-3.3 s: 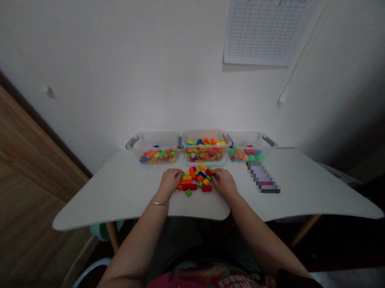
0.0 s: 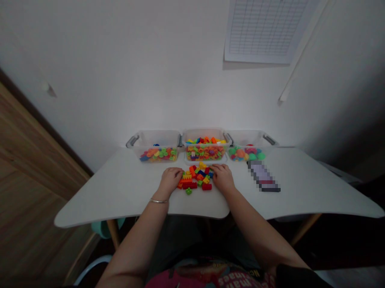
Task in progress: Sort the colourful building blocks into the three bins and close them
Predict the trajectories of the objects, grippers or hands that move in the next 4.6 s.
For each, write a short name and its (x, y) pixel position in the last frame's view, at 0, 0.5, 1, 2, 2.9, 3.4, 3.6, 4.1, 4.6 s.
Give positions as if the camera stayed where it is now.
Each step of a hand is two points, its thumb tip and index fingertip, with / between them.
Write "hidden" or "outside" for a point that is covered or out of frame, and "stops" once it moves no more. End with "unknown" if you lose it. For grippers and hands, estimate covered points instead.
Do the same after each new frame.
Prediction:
small green block: (211, 169) (215, 171) (222, 148) hidden hidden hidden hidden hidden hidden
small blue block: (211, 175) (211, 175) (211, 175) (211, 175) (214, 175) (228, 143) (223, 130) (209, 138) (209, 138)
right hand: (216, 173)/(209, 167) (216, 174)/(215, 170) (222, 152)/(223, 146) (215, 160)/(210, 159) (214, 178)/(213, 174) (227, 144)/(229, 144) (221, 134)/(221, 133) (215, 149)/(214, 144) (212, 173)/(205, 171)

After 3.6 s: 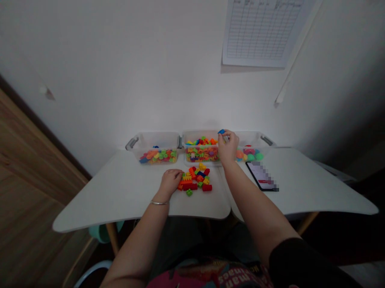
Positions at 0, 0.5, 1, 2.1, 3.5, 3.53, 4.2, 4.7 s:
small blue block: (222, 132) (209, 139) stops
red building block: (207, 171) (207, 171) (208, 173) (223, 153) (204, 141) stops
small yellow block: (206, 182) (206, 182) (206, 182) (206, 182) (206, 181) (206, 182) (208, 175) (214, 171)
red rectangular block: (207, 188) (207, 188) (207, 188) (207, 188) (207, 188) (207, 188) (214, 180) (215, 181)
right hand: (221, 135)/(221, 135) (215, 150)/(213, 146) (212, 174)/(205, 172) (222, 156)/(223, 152) (202, 183)/(201, 176) (203, 182)/(202, 176) (209, 178)/(208, 172) (214, 175)/(215, 171)

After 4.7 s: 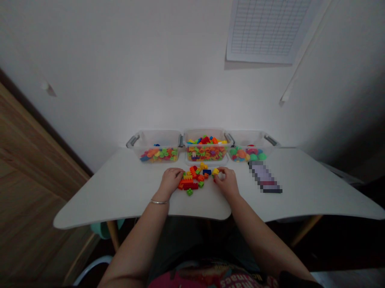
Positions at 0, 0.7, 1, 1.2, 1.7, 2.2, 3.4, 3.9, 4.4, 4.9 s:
small yellow block: (215, 171) (220, 129) (219, 133) (217, 135) (215, 140) stops
red rectangular block: (216, 181) (218, 181) (218, 181) (218, 181) (218, 181) (219, 180) (226, 131) hidden hidden hidden
right hand: (216, 175)/(216, 171) (219, 133)/(223, 129) (214, 139)/(216, 136) (216, 137)/(217, 134) (215, 166)/(217, 160) (218, 182)/(218, 178) (226, 134)/(228, 131) (219, 141)/(220, 135) (214, 168)/(210, 162) (215, 179)/(213, 171)

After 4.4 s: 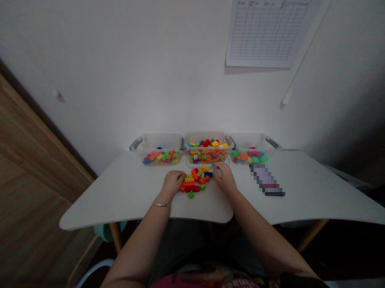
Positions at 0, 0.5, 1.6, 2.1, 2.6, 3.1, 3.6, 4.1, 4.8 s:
small green block: (215, 176) (215, 177) (210, 145) hidden hidden hidden hidden hidden hidden
long blue block: (208, 174) (208, 174) (208, 174) (208, 174) (208, 174) (210, 175) (215, 140) (210, 140) (211, 143)
right hand: (215, 170)/(211, 165) (216, 182)/(214, 174) (207, 145)/(207, 143) (212, 160)/(209, 157) (213, 178)/(211, 171) (213, 179)/(211, 175) (217, 145)/(218, 141) (211, 141)/(214, 139) (200, 176)/(197, 169)

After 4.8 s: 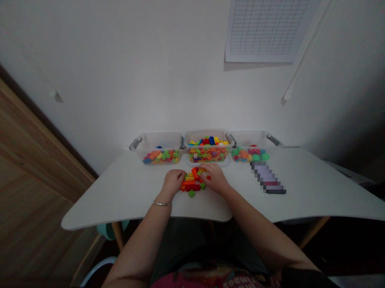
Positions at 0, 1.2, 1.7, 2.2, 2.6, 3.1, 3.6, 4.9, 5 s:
small green block: (203, 186) (211, 175) (220, 142) (220, 139) (228, 131) (220, 141) hidden hidden hidden
small orange block: (208, 178) (211, 171) (224, 137) hidden hidden hidden hidden hidden hidden
long yellow block: (205, 168) (205, 168) (205, 168) (205, 168) (205, 168) (205, 168) (204, 168) (207, 131) (204, 132)
right hand: (200, 175)/(197, 168) (209, 177)/(209, 168) (217, 143)/(221, 133) (217, 141)/(217, 135) (226, 132)/(229, 128) (225, 136)/(223, 133) (207, 170)/(200, 164) (210, 135)/(210, 135) (206, 135)/(206, 135)

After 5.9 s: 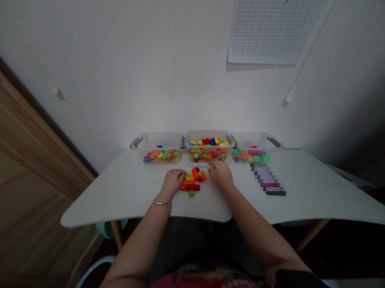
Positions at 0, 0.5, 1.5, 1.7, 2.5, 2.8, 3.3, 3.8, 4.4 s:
small yellow-orange block: (210, 169) (212, 173) (226, 142) (226, 139) hidden hidden hidden hidden hidden
orange square block: (203, 178) (203, 178) (203, 178) (203, 178) (203, 179) (204, 177) (211, 166) (216, 142) hidden
right hand: (211, 169)/(209, 164) (213, 174)/(212, 171) (226, 143)/(228, 142) (227, 141)/(228, 141) (204, 179)/(199, 173) (206, 180)/(201, 174) (209, 168)/(208, 160) (216, 144)/(214, 142) (214, 149)/(214, 140)

